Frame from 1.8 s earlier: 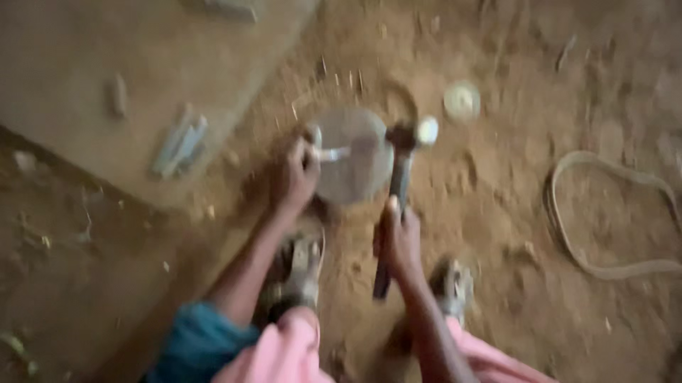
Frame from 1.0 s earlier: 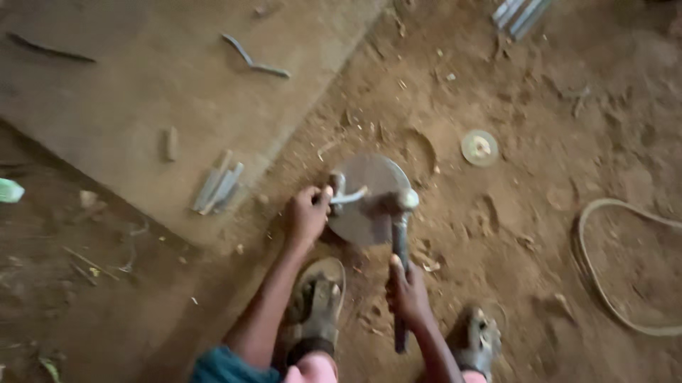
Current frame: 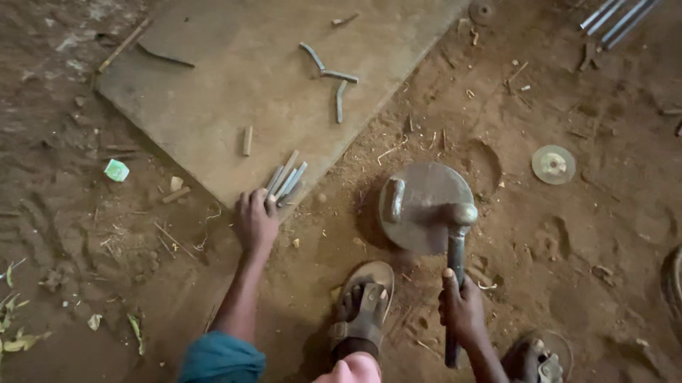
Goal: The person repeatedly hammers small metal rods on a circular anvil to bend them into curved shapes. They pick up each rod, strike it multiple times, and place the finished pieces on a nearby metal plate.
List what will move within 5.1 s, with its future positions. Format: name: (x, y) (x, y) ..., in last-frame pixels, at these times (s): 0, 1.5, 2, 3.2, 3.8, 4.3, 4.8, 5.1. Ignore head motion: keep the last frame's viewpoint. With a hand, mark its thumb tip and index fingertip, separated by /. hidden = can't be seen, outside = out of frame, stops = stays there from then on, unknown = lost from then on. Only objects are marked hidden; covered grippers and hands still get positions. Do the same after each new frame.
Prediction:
ball-peen hammer: (456, 263) (438, 270) (425, 285) (422, 280) (424, 279) (434, 276) (443, 277) (419, 272)
short metal rod: (294, 179) (283, 186) (341, 291) (379, 256) (379, 256) (389, 250) stops
left hand: (271, 197)/(264, 192) (288, 165)/(283, 162) (313, 224)/(310, 214) (387, 227)/(385, 217) (367, 224)/(363, 228) (377, 218)/(373, 224) (383, 220)/(377, 223) (384, 219)/(376, 223)
right hand: (449, 270)/(448, 287) (429, 279)/(428, 293) (418, 290)/(420, 304) (414, 288)/(416, 302) (416, 288)/(419, 303) (429, 286)/(423, 291) (437, 285)/(432, 286) (411, 281)/(412, 289)

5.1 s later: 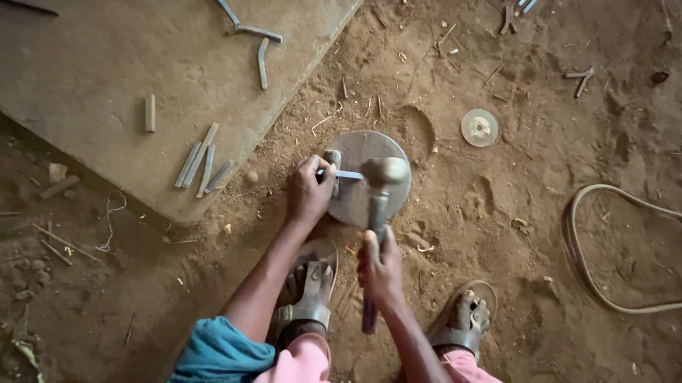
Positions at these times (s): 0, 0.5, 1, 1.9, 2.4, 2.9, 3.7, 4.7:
ball-peen hammer: (376, 221) (367, 221) (556, 272) (392, 213) (400, 213) (566, 204) (502, 246) (599, 280)
short metal rod: (341, 173) (338, 173) (351, 172) (349, 164) (351, 165) (356, 173) stops
left hand: (332, 165)/(324, 170) (333, 167)/(324, 171) (339, 166)/(330, 171) (339, 158)/(330, 157) (341, 161)/(333, 164) (346, 165)/(337, 168) (348, 171)/(338, 170) (344, 172)/(337, 174)
right hand: (369, 232)/(370, 241) (362, 233)/(364, 242) (412, 232)/(399, 239) (386, 223)/(383, 232) (393, 227)/(391, 238) (508, 237)/(496, 246) (430, 230)/(420, 248) (568, 273)/(544, 268)

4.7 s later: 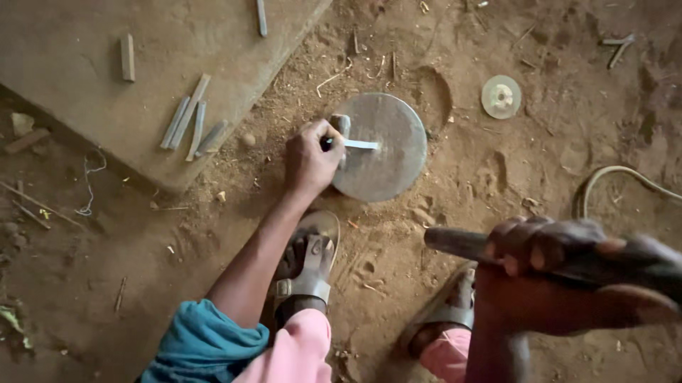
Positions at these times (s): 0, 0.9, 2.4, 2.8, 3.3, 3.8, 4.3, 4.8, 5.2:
ball-peen hammer: (591, 264) (407, 184) (405, 203) (401, 210) (401, 209) (404, 208) (375, 203) (493, 184) (397, 191)
short metal rod: (353, 144) (352, 147) (332, 136) (325, 146) (327, 148) (339, 149) (339, 145) (348, 145) (346, 147)
left hand: (339, 138)/(332, 141) (344, 135)/(340, 132) (323, 135)/(313, 137) (313, 142)/(319, 155) (315, 148)/(317, 157) (327, 143)/(321, 150) (333, 139)/(324, 144) (335, 138)/(328, 143) (337, 143)/(330, 145)
right hand: (562, 255)/(538, 249) (399, 211)/(397, 219) (397, 211)/(396, 228) (392, 216)/(393, 233) (392, 216)/(393, 234) (396, 215)/(395, 234) (366, 210)/(368, 226) (436, 214)/(427, 228) (390, 197)/(384, 215)

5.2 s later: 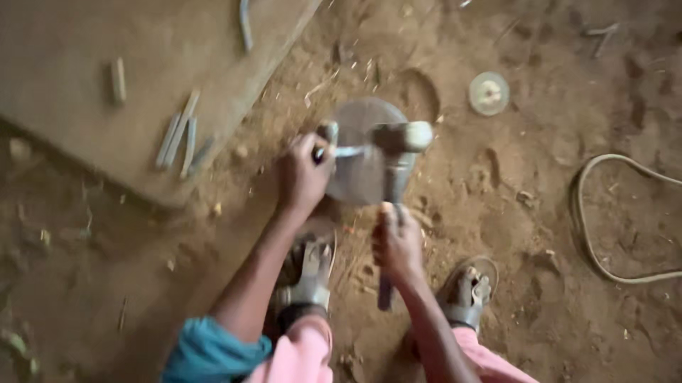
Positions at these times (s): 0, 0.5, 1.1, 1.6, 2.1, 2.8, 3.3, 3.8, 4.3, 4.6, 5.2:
ball-peen hammer: (392, 193) (391, 205) (390, 207) (393, 205) (397, 198) stops
short metal rod: (340, 151) (338, 149) (335, 148) (285, 131) (245, 102) outside stops
left hand: (331, 149)/(324, 151) (327, 150)/(319, 150) (326, 152)/(320, 152) (269, 112)/(273, 116) (237, 65)/(236, 78) (173, 147)/(159, 142) (156, 132)/(143, 125) (174, 136)/(161, 131) (167, 137)/(159, 134) (169, 137)/(157, 127) (153, 124)/(147, 115)
right hand: (385, 199)/(381, 217) (384, 216)/(385, 230) (383, 215)/(386, 231) (386, 211)/(388, 226) (391, 207)/(394, 222) stops

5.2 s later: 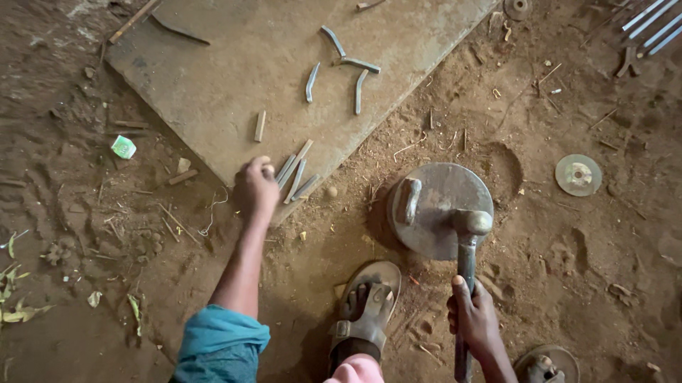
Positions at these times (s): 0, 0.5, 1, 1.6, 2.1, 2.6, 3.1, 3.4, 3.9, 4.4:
ball-peen hammer: (466, 272) (466, 271) (465, 273) (465, 273) (464, 273) (464, 274) (460, 272) (460, 273) (466, 271) (461, 257)
short metal rod: (283, 169) (283, 169) (289, 168) (361, 189) (425, 203) (427, 204) (429, 206) stops
left hand: (269, 169)/(266, 162) (282, 175)/(277, 173) (285, 176)/(277, 173) (355, 189)/(357, 183) (402, 176)/(395, 192) (413, 199)/(404, 195) (408, 200)/(403, 198) (409, 199)/(402, 204) (413, 197)/(405, 201) (412, 195)/(407, 198)
right hand: (458, 278)/(458, 295) (458, 278)/(456, 294) (456, 277)/(457, 294) (457, 279)/(457, 294) (454, 279)/(454, 292) (455, 279)/(454, 288) (449, 279)/(448, 288) (453, 280)/(452, 282) (462, 279)/(456, 286) (455, 271)/(449, 275)

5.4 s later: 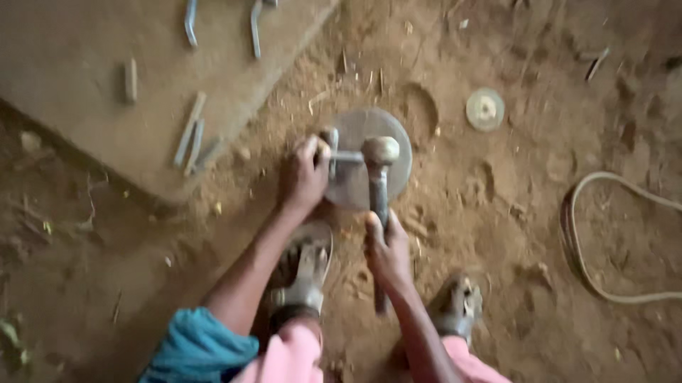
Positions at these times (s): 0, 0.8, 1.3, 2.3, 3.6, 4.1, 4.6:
ball-peen hammer: (378, 203) (406, 195) (564, 237) (516, 187) (525, 251) (401, 214) (398, 213)
left hand: (326, 147)/(322, 152) (329, 144)/(324, 149) (330, 148)/(325, 152) (330, 149)/(325, 152) (329, 155)/(324, 155) (333, 155)/(325, 154) (326, 167)/(325, 175)
right hand: (371, 215)/(371, 227) (398, 215)/(393, 225) (559, 221)/(535, 226) (468, 221)/(459, 228) (476, 221)/(461, 233) (394, 221)/(395, 239) (391, 222)/(391, 238)

